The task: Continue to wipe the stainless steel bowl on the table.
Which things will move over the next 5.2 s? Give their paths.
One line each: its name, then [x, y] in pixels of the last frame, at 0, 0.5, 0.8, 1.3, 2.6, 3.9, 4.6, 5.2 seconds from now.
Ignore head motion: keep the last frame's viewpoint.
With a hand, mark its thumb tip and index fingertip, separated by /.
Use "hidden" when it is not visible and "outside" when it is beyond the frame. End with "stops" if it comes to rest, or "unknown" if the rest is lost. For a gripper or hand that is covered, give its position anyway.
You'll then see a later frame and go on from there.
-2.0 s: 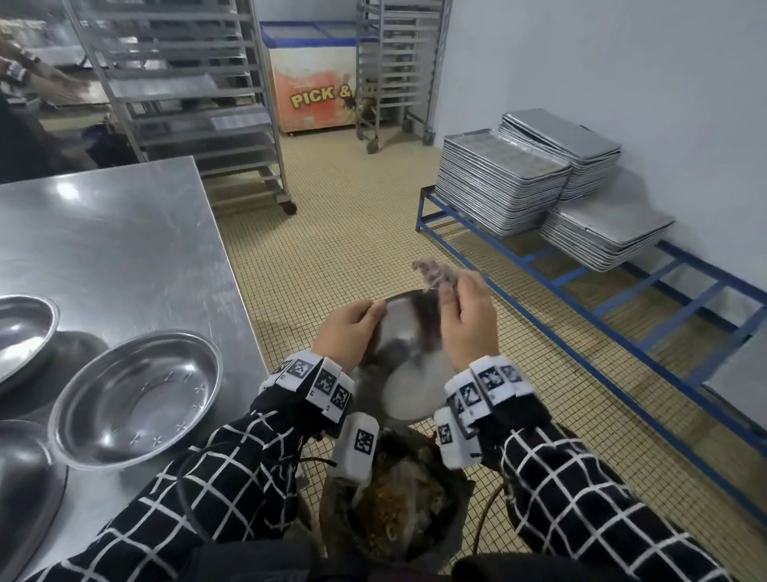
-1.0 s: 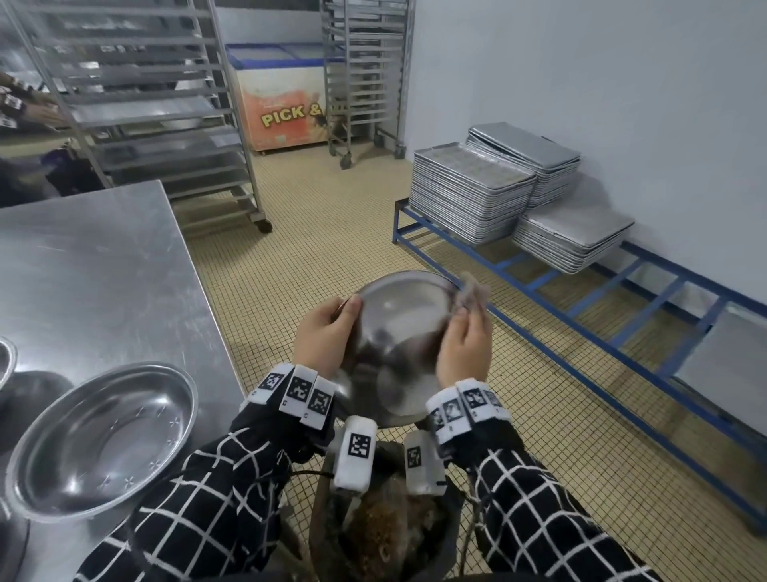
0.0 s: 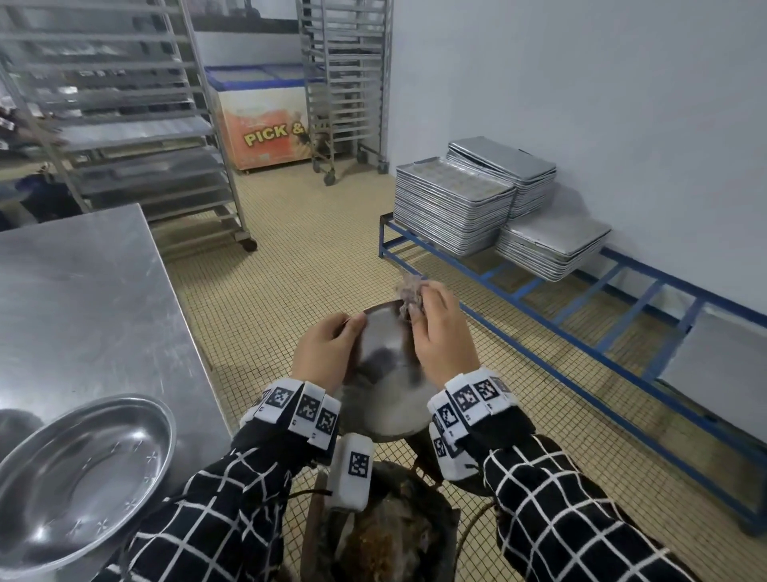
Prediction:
stainless steel bowl with sticker inside: [389, 372] [398, 346] [393, 347] [407, 363] [436, 337] [378, 303] [342, 293] [342, 311]
grey-pink cloth: [412, 290] [470, 329] [413, 293] [459, 380] [401, 325] [390, 352] [348, 339] [432, 294]
left hand: [363, 312]/[364, 337] [348, 302]/[358, 321] [357, 304]/[367, 322] [351, 316]/[357, 352] [385, 328]/[383, 315] [338, 304]/[335, 298] [290, 281]/[298, 276] [281, 291]/[292, 290]
right hand: [411, 308]/[414, 298] [469, 330]/[463, 332] [392, 330]/[402, 295] [469, 331]/[443, 353] [410, 338]/[400, 320] [402, 357]/[403, 345] [324, 368]/[333, 339] [410, 303]/[433, 281]

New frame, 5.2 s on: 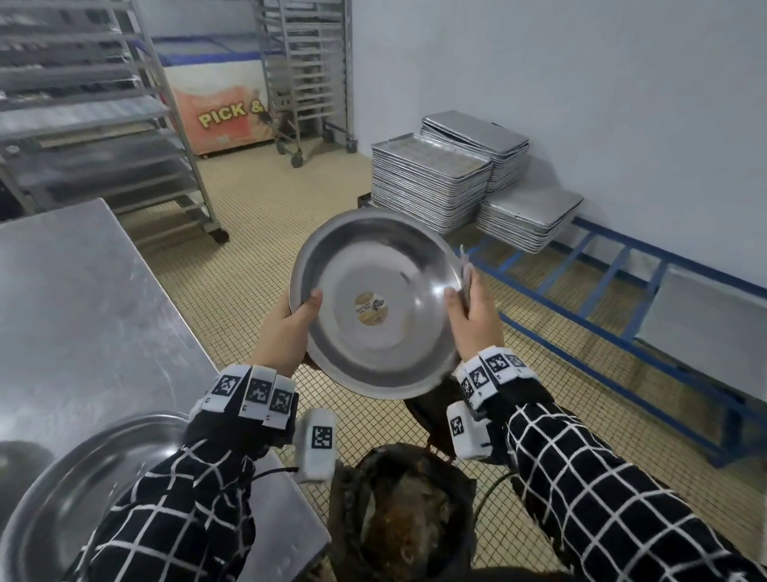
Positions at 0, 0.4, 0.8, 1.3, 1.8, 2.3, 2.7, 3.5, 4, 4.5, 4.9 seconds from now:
stainless steel bowl with sticker inside: [379, 304] [390, 298] [383, 261] [398, 266] [396, 260] [404, 284] [414, 260] [387, 264] [385, 260] [393, 283] [396, 317]
grey-pink cloth: [466, 278] [481, 297] [475, 293] [383, 309] [386, 308] [489, 241] [507, 264] [375, 311] [390, 304] [459, 243] [478, 270]
left hand: [318, 288]/[326, 286] [340, 308]/[321, 290] [353, 312]/[351, 297] [347, 286]/[333, 261] [344, 272]/[322, 245] [351, 278]/[349, 259] [366, 271]/[346, 249] [341, 280]/[320, 250] [330, 266]/[322, 241] [340, 273]/[330, 254] [331, 292]/[319, 276]
right hand: [446, 289]/[464, 265] [461, 303]/[467, 301] [465, 287]/[460, 291] [379, 359]/[369, 330] [376, 358]/[366, 330] [470, 271]/[482, 245] [485, 265]/[488, 262] [382, 340]/[370, 312] [383, 347]/[371, 327] [447, 291]/[457, 251] [459, 281]/[462, 274]

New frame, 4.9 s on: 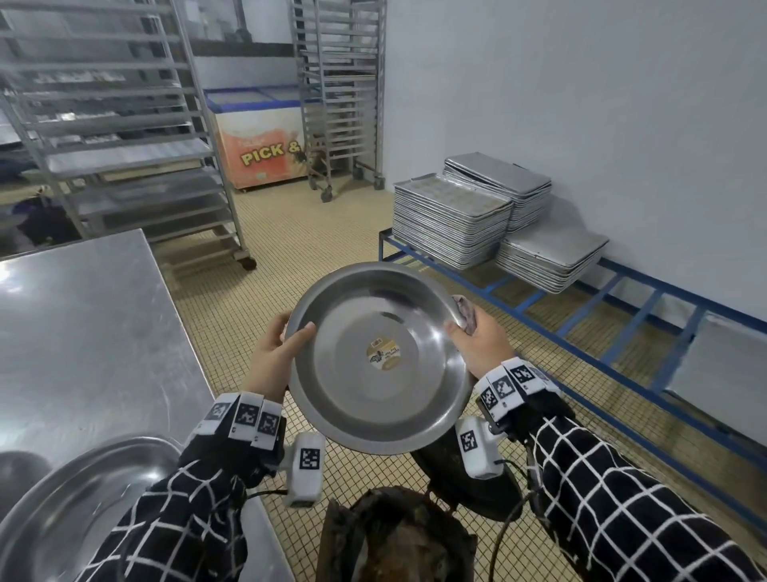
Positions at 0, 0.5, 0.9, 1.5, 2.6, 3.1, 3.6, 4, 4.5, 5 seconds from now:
stainless steel bowl with sticker inside: [379, 356] [362, 291] [360, 313] [366, 299] [387, 297] [347, 317] [355, 318] [358, 323] [363, 364] [371, 334]
grey-pink cloth: [465, 313] [454, 326] [352, 342] [340, 334] [477, 314] [402, 348] [385, 333] [398, 330] [438, 368] [429, 355]
left hand: [313, 328]/[306, 312] [332, 340]/[308, 302] [311, 331]/[300, 299] [312, 307]/[308, 278] [351, 340]/[338, 319] [313, 343]/[310, 324] [307, 325]/[308, 307] [310, 333]/[315, 323] [315, 360]/[319, 360] [320, 348]/[321, 344]
right hand: [445, 323]/[450, 316] [442, 322]/[436, 314] [352, 381]/[348, 347] [324, 378]/[322, 354] [455, 307]/[457, 316] [390, 350]/[404, 334] [380, 382]/[378, 355] [402, 367]/[401, 343] [433, 357]/[432, 328] [439, 345]/[444, 352]

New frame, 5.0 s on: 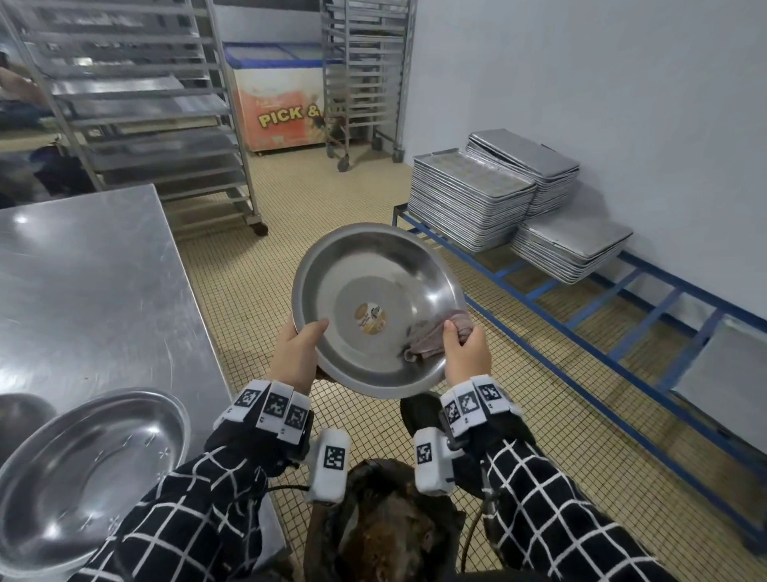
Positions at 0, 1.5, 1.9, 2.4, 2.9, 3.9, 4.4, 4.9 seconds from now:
stainless steel bowl with sticker inside: [379, 310] [378, 287] [379, 326] [378, 269] [378, 306] [387, 283] [380, 324] [308, 286]
grey-pink cloth: [436, 336] [437, 333] [459, 330] [436, 322] [452, 324] [443, 334] [453, 339] [366, 329]
left hand: [326, 320]/[327, 315] [321, 313]/[339, 319] [306, 306]/[338, 314] [340, 304]/[353, 309] [304, 296]/[331, 304] [347, 316]/[356, 324] [311, 311]/[333, 322] [263, 304]/[273, 310]
right hand: [448, 326]/[452, 334] [454, 321]/[461, 319] [469, 309]/[469, 308] [455, 308]/[463, 308] [470, 305]/[471, 305] [459, 322]/[467, 319] [472, 322]/[469, 320] [377, 319]/[385, 315]

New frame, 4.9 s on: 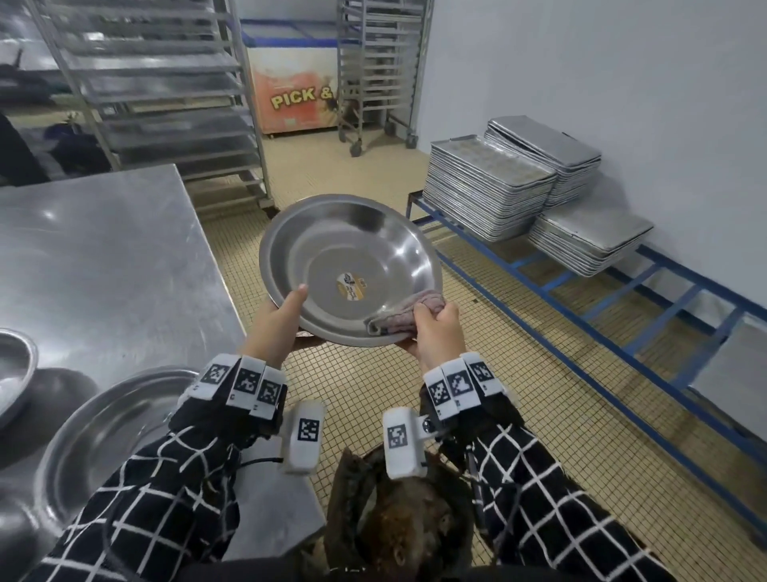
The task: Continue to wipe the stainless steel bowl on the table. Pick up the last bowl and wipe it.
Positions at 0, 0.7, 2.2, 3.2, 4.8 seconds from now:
stainless steel bowl with sticker inside: [351, 270] [141, 296] [125, 323] stops
grey-pink cloth: [405, 316] [218, 293] [89, 302] outside [294, 340]
large stainless steel bowl with label on base: [14, 534] [14, 534] [14, 534] outside [190, 431]
left hand: [307, 287]/[316, 293] [70, 339]/[68, 350] outside outside [60, 410]/[123, 404]
right hand: [418, 305]/[424, 302] [222, 278]/[221, 282] [72, 278]/[75, 265] outside [304, 334]/[304, 323]

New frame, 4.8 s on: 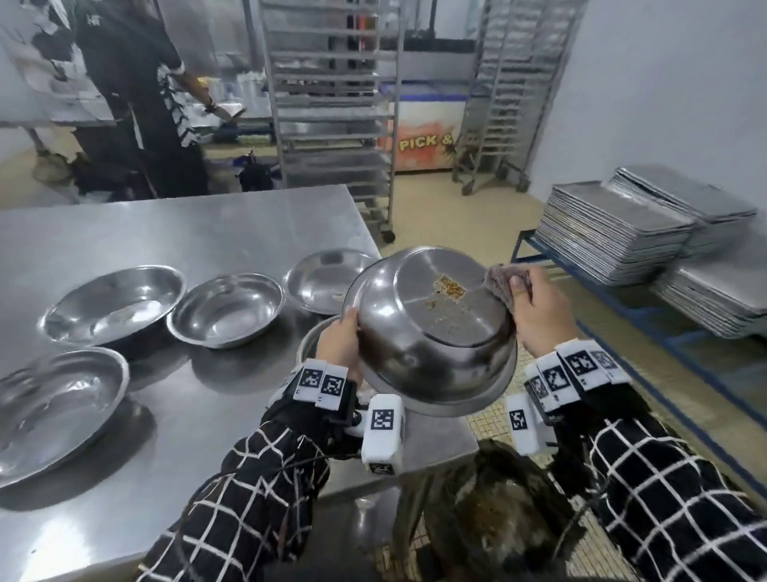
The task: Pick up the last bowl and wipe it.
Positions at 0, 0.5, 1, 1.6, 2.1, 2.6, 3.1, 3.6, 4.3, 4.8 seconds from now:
grey-pink cloth: [503, 283] [597, 319] [565, 259] [563, 279] [551, 324] [548, 283] [585, 319] [602, 284] [617, 293] [602, 260]
large stainless steel bowl with label on base: [429, 329] [474, 313] [508, 301] [500, 298] [508, 287] [523, 294] [528, 303] [541, 289] [546, 297] [556, 300]
right hand: [516, 277]/[510, 274] [615, 300]/[619, 304] [569, 266]/[567, 246] [571, 277]/[568, 254] [556, 329]/[549, 316] [558, 289]/[550, 273] [589, 316]/[589, 312] [598, 299]/[619, 272] [611, 302]/[620, 284] [588, 273]/[594, 252]

